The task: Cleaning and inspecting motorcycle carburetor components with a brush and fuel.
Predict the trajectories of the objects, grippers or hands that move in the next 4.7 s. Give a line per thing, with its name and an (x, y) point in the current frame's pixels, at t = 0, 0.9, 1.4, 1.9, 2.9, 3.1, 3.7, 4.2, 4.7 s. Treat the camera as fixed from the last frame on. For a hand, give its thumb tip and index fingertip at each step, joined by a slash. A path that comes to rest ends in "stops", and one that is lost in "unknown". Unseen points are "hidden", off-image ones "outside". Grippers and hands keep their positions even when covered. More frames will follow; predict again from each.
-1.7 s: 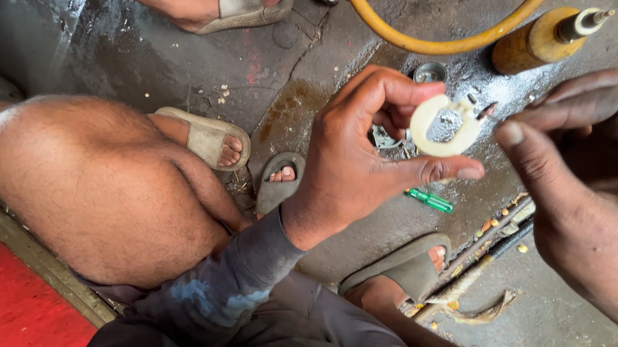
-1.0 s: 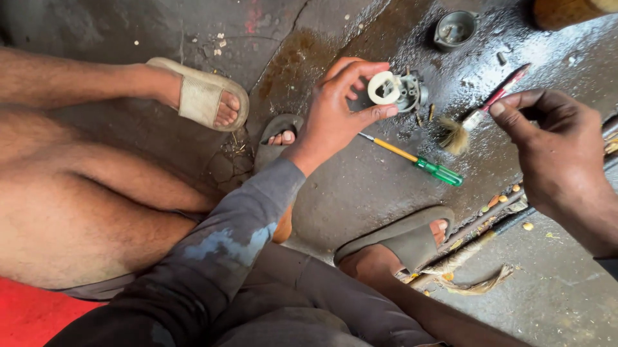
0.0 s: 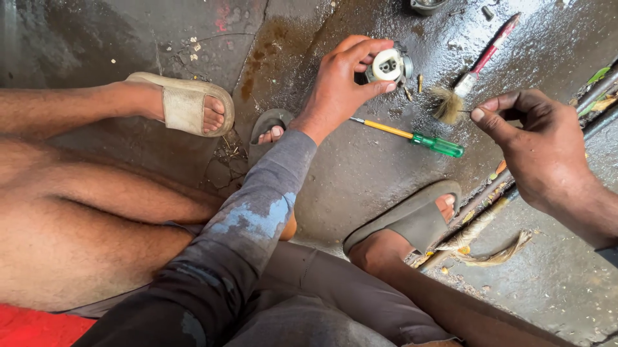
thin metal float pin: (464, 111) (486, 111) (489, 113) (488, 115) (421, 85) (413, 86) (414, 81) (413, 77) (408, 74)
right hand: (477, 117)/(484, 116) (498, 116)/(505, 119) (502, 118)/(511, 119) (499, 119)/(507, 120) (433, 86)/(429, 84) (428, 83)/(422, 85) (423, 86)/(420, 84) (422, 83)/(420, 86) (417, 81)/(416, 83)

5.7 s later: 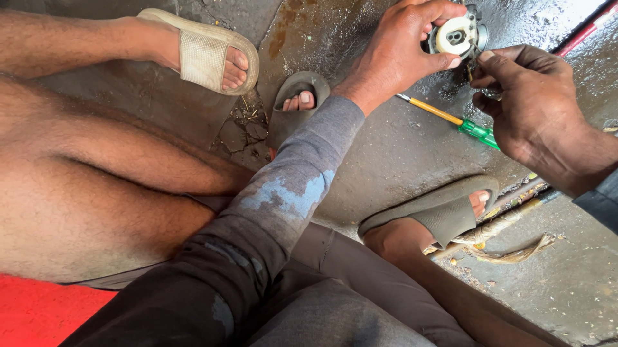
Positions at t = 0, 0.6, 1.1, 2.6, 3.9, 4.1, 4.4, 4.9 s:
left hand: (455, 63)/(463, 9) (456, 64)/(463, 10) (457, 61)/(464, 8) (453, 61)/(461, 10) (458, 59)/(461, 9) (466, 58)/(464, 9) (470, 52)/(469, 7) (470, 53)/(472, 6)
right hand: (485, 56)/(481, 62) (479, 58)/(478, 64) (473, 60)/(475, 65) (474, 61)/(488, 61) (476, 50)/(479, 57) (482, 47)/(480, 58) (490, 46)/(490, 56) (492, 45)/(494, 55)

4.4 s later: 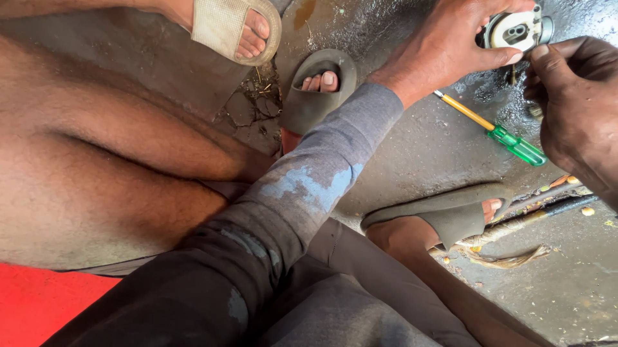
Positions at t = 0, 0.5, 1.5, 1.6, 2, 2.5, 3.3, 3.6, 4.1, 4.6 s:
white plastic carburetor float: (513, 32) (515, 33) (517, 34) (519, 33) (518, 35) (516, 36) (510, 41) (530, 46) (564, 55) hidden
grey metal carburetor body: (518, 31) (518, 31) (518, 31) (518, 31) (518, 31) (518, 31) (506, 41) (527, 48) (573, 53) hidden
left hand: (517, 55)/(527, 5) (518, 57)/(532, 5) (518, 62)/(511, 18) (519, 61)/(512, 17) (518, 59)/(504, 22) (517, 61)/(505, 21) (519, 72)/(525, 13) (535, 5)/(512, 11) (560, 24)/(532, 40) unknown
right hand: (541, 52)/(540, 62) (544, 51)/(543, 62) (546, 53)/(552, 35) (538, 59)/(554, 38) (549, 64)/(555, 56) (540, 68)/(556, 59) (558, 54)/(543, 63) (555, 79)/(547, 74) (613, 77)/(598, 64) unknown

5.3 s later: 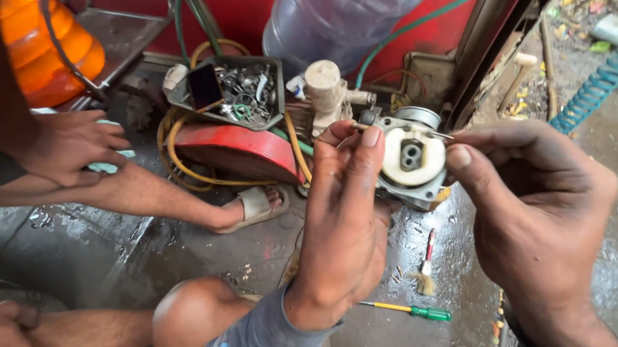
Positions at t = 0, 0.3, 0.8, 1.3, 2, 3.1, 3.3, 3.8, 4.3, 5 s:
white plastic carburetor float: (413, 157) (416, 168) (405, 173) (403, 175) (426, 190) (372, 149) (374, 153) (314, 167) (188, 156) (187, 163)
thin metal float pin: (440, 135) (440, 144) (429, 149) (429, 153) hidden hidden hidden hidden hidden hidden
grey metal carburetor body: (408, 157) (403, 161) (379, 163) (379, 169) (396, 171) (365, 151) (364, 152) (307, 158) (209, 152) (200, 160)
left hand: (365, 141)/(369, 127) (370, 154)/(362, 137) (380, 175)/(348, 149) (398, 200)/(356, 153) (425, 220)/(390, 198) (327, 165)/(324, 121) (327, 170)/(322, 127) (284, 170)/(259, 131) (141, 165)/(189, 130) (143, 162)/(195, 137)
right hand: (454, 155)/(463, 137) (457, 154)/(460, 142) (444, 152)/(434, 144) (443, 156)/(433, 142) (448, 161)/(435, 152) (413, 177)/(415, 148) (394, 182)/(402, 146) (379, 194)/(389, 150) (386, 179)/(404, 134) (377, 176)/(397, 128)

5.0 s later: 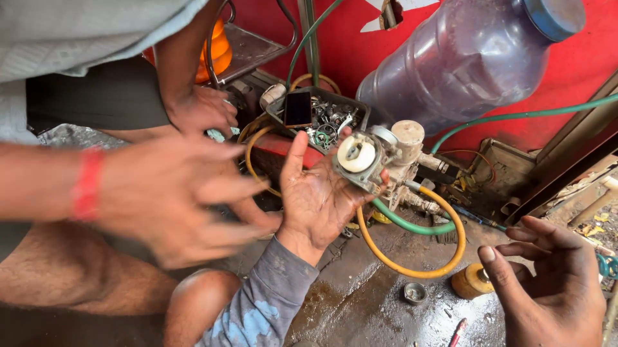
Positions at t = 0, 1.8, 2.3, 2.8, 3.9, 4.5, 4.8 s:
round metal float bowl: (414, 293) (414, 293) (414, 293) (422, 259) (428, 274) (432, 269) (434, 264)
yellow squeeze bottle: (472, 281) (472, 281) (472, 281) (460, 257) (439, 291) (445, 308) (473, 273)
left hand: (326, 137)/(379, 142) (450, 338)/(447, 319) (422, 290)/(413, 252) (415, 295)/(422, 272) (420, 316)/(430, 292) (419, 308)/(433, 286) (418, 299)/(425, 275)

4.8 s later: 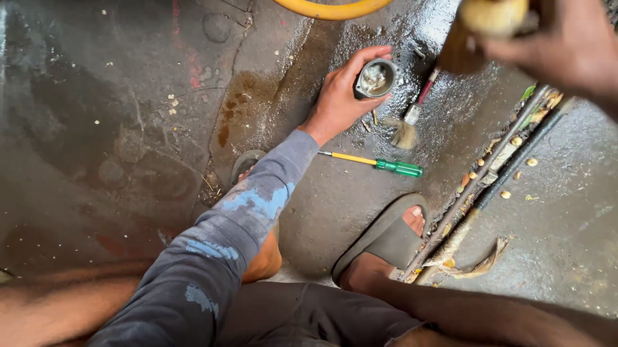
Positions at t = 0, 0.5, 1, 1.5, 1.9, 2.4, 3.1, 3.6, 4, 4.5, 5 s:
round metal float bowl: (376, 78) (373, 66) (381, 79) (370, 87) (410, 92) (413, 88) (434, 90) (431, 86) (438, 86) (420, 75) (436, 85)
yellow squeeze bottle: (480, 29) outside (448, 4) (448, 4) (448, 4) (448, 4) (448, 4) hidden hidden hidden hidden
red-handled paintbrush: (416, 109) (416, 109) (424, 109) (422, 88) (421, 84) (418, 81) (415, 106) (419, 98) (414, 97) (431, 85) (427, 88)
left hand: (390, 96)/(387, 54) (374, 100)/(371, 63) (379, 112)/(376, 66) (383, 106)/(380, 55) (382, 110)/(400, 63) (389, 111)/(399, 63) (390, 110)/(405, 67) (388, 111)/(405, 71) (388, 111)/(400, 67) (391, 102)/(396, 58) (391, 114)/(404, 71)
right hand: (474, 54)/(484, 10) (476, 18)/(487, 16) (439, 105)/(417, 90) (436, 101)/(434, 77) (440, 109)/(407, 98) (428, 99)/(429, 103) (436, 117)/(438, 114) (431, 104)/(444, 101) (435, 107)/(426, 106) (462, 87)/(458, 90) (439, 91)/(444, 97)

